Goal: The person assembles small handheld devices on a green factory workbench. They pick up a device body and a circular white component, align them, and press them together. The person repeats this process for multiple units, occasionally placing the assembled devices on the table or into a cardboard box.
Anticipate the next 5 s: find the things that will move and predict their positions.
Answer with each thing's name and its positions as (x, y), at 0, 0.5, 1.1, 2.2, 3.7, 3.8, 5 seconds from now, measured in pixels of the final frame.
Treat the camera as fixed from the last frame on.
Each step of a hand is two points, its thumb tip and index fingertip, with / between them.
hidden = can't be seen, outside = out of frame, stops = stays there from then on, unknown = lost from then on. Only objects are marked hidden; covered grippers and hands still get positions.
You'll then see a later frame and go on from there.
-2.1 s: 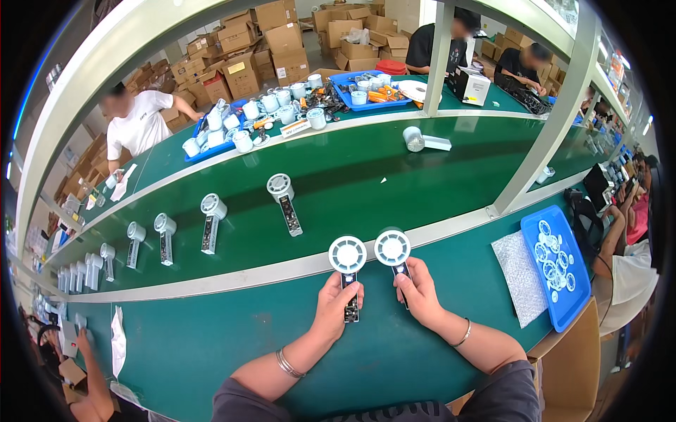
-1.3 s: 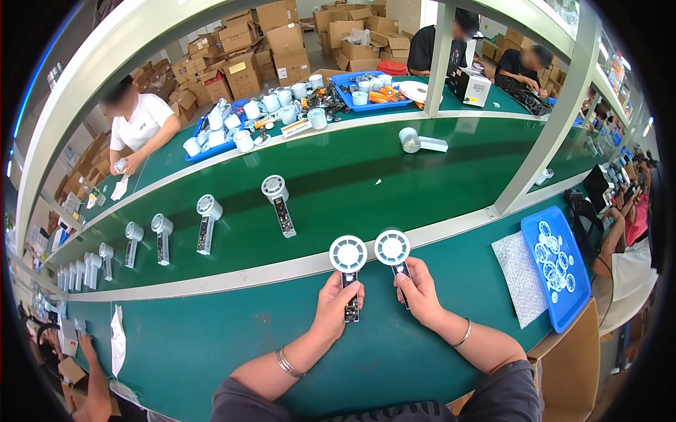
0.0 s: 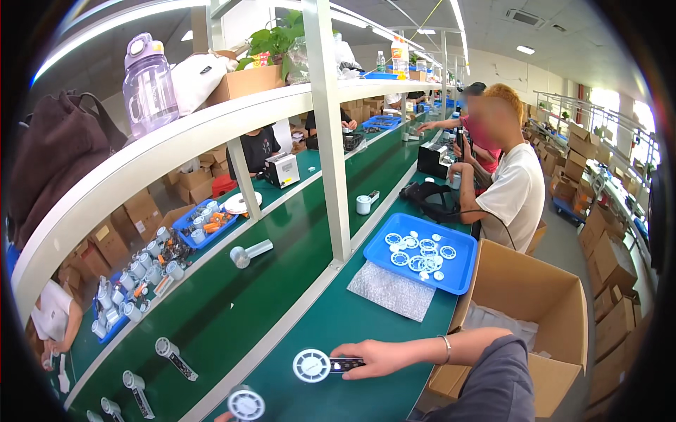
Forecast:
light blue handheld fan: (245, 406) outside outside (226, 409) (189, 374) (190, 370) (168, 366)
light blue handheld fan: (325, 365) (338, 366) (342, 383) (307, 352) (243, 337) (239, 337) (196, 328)
light blue handheld fan: (248, 253) (248, 253) (248, 253) (248, 253) (248, 253) (248, 253) (233, 273)
left hand: outside/(236, 416) outside outside outside/(217, 419) (194, 384)/(187, 377) (194, 380)/(188, 374) (200, 359)/(187, 347)
right hand: (347, 378)/(336, 362) (356, 378)/(353, 365) (357, 392)/(360, 381) (325, 374)/(321, 358) (260, 345)/(259, 350) (254, 346)/(255, 352) (240, 285)/(243, 275)

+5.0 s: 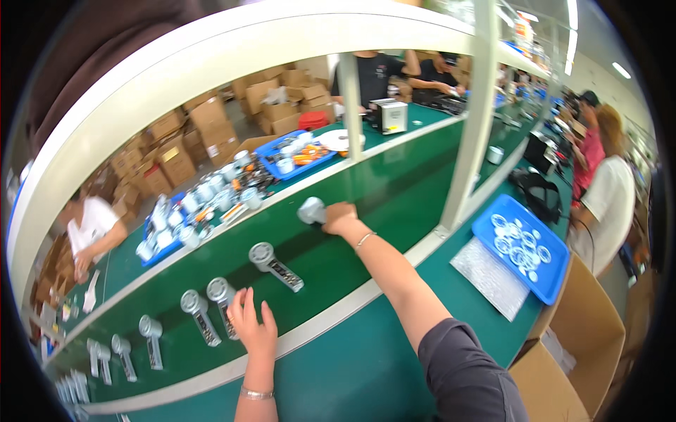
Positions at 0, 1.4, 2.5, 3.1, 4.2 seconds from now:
light blue handheld fan: (318, 213) (373, 314) (384, 314) (386, 314) (405, 325)
bubble wrap sheet: (489, 277) (494, 258) (484, 267) (495, 262) (487, 278)
left hand: (264, 306)/(252, 291) (360, 331)/(369, 326) (367, 332)/(378, 331) (369, 333)/(378, 331) (380, 346)/(390, 337)
right hand: (326, 228)/(331, 218) (505, 262)/(505, 271) (478, 296)/(494, 266) (498, 263)/(503, 261) (458, 196)/(457, 184)

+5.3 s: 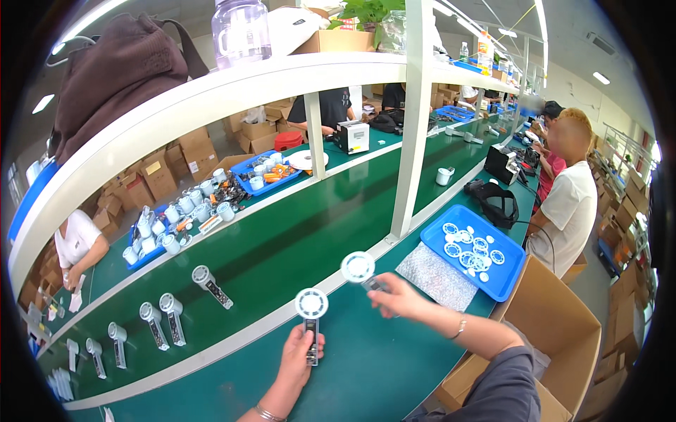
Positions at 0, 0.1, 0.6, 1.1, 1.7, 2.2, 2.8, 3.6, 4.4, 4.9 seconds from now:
light blue handheld fan: (311, 321) (290, 323) (275, 333) (273, 332) (269, 333) (269, 335) (270, 337) (267, 337) (268, 338) (270, 332)
light blue handheld fan: (364, 273) (332, 292) (303, 309) (305, 315) (309, 312) (308, 313) (307, 315) (303, 315) (312, 318) (316, 312)
left hand: (309, 332)/(314, 329) (290, 333)/(297, 328) (279, 342)/(282, 337) stops
right hand: (370, 293)/(371, 283) (342, 303)/(339, 296) (310, 321)/(307, 312) (312, 324)/(308, 312) (314, 322)/(309, 310) (314, 324)/(309, 310) (314, 328)/(309, 310) (310, 329)/(307, 310) (319, 329)/(313, 314) (321, 326)/(317, 309)

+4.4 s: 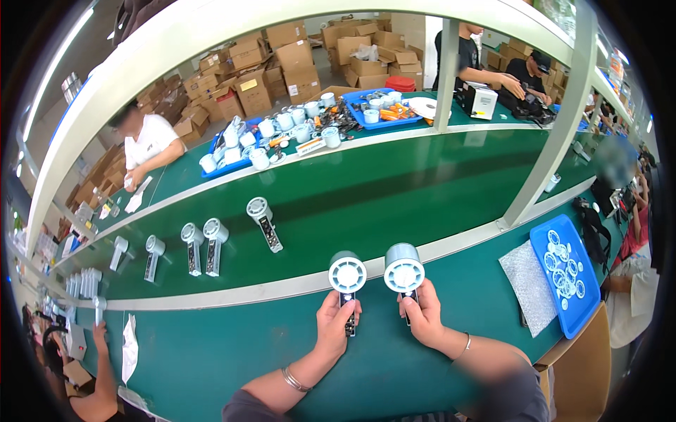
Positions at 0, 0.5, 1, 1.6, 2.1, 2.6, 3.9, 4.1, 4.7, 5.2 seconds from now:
light blue handheld fan: (348, 291) (352, 286) (341, 283) (327, 280) (350, 288) (345, 287) (355, 310) (350, 328) (341, 354) (257, 369)
light blue handheld fan: (405, 284) (409, 277) (389, 241) (401, 253) (421, 269) (415, 267) (419, 289) (434, 321) (435, 354) hidden
left hand: (353, 301)/(353, 293) (357, 298)/(357, 293) (352, 287)/(351, 291) (335, 294)/(334, 295) (353, 301)/(354, 293) (351, 299)/(352, 289) (344, 330)/(343, 314) (336, 345)/(334, 320) (314, 389)/(315, 365) (244, 392)/(235, 352)
right hand: (407, 299)/(407, 280) (409, 295)/(411, 274) (385, 267)/(393, 250) (400, 275)/(413, 257) (421, 284)/(421, 266) (414, 284)/(419, 263) (424, 315)/(429, 289) (443, 343)/(443, 318) (443, 380)/(443, 362) unknown

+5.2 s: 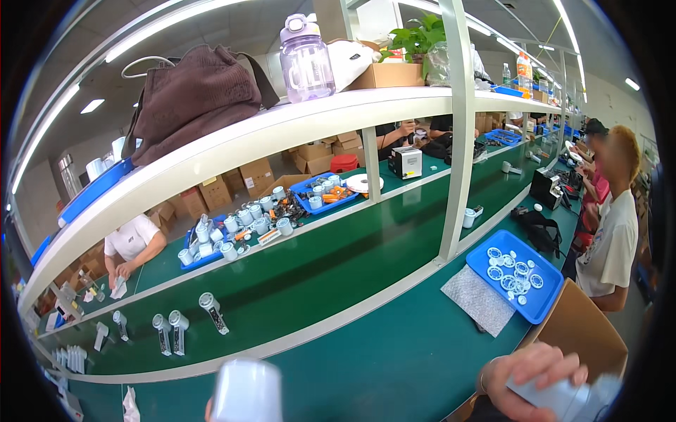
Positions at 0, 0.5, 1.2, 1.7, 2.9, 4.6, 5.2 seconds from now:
light blue handheld fan: (247, 394) (299, 380) (225, 416) (340, 373) hidden (294, 289) (262, 295)
light blue handheld fan: (570, 399) (402, 338) (510, 393) (402, 349) (574, 389) (387, 256) (316, 266)
left hand: (240, 411)/(229, 384) (295, 397)/(290, 379) (251, 397)/(237, 390) (331, 388)/(328, 373) (267, 400)/(231, 385) (298, 306)/(289, 296) (270, 304)/(260, 302)
right hand: (545, 393)/(549, 361) (408, 363)/(414, 352) (457, 386)/(500, 361) (407, 368)/(418, 366) (534, 389)/(569, 351) (388, 272)/(383, 267) (319, 282)/(326, 278)

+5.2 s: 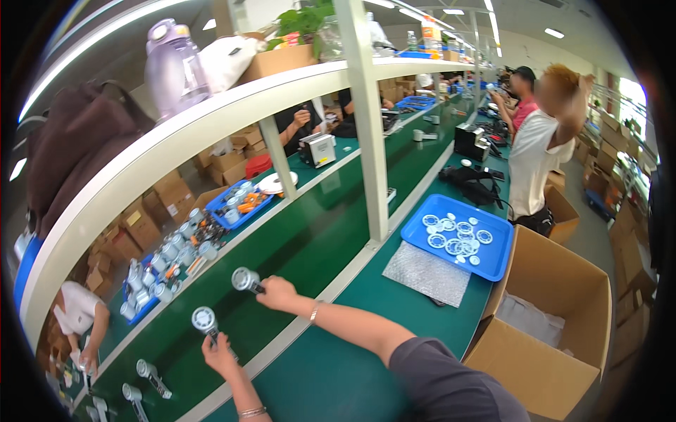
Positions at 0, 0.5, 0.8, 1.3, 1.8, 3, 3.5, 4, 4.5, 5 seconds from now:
light blue handheld fan: (209, 328) (205, 338) (196, 357) stops
light blue handheld fan: (251, 283) (247, 300) stops
light blue handheld fan: (391, 195) (391, 195) (391, 195) (391, 190) (392, 185) (307, 363) (311, 354) (310, 352) (311, 352) (305, 354)
left hand: (220, 335)/(210, 335) (204, 347)/(190, 342) (252, 336)/(249, 330) (249, 342)/(249, 338) (253, 342)/(252, 338) (287, 363)/(279, 340) (283, 359)/(284, 342) (283, 358)/(285, 342) (284, 358)/(288, 343) (278, 356)/(284, 346)
right hand: (260, 298)/(266, 291) (303, 279)/(303, 275) (402, 187)/(405, 184) (381, 207)/(377, 196) (386, 187)/(400, 182) (315, 356)/(313, 377) (321, 360)/(316, 363) (321, 360)/(316, 360) (322, 361)/(316, 358) (317, 362)/(311, 360)

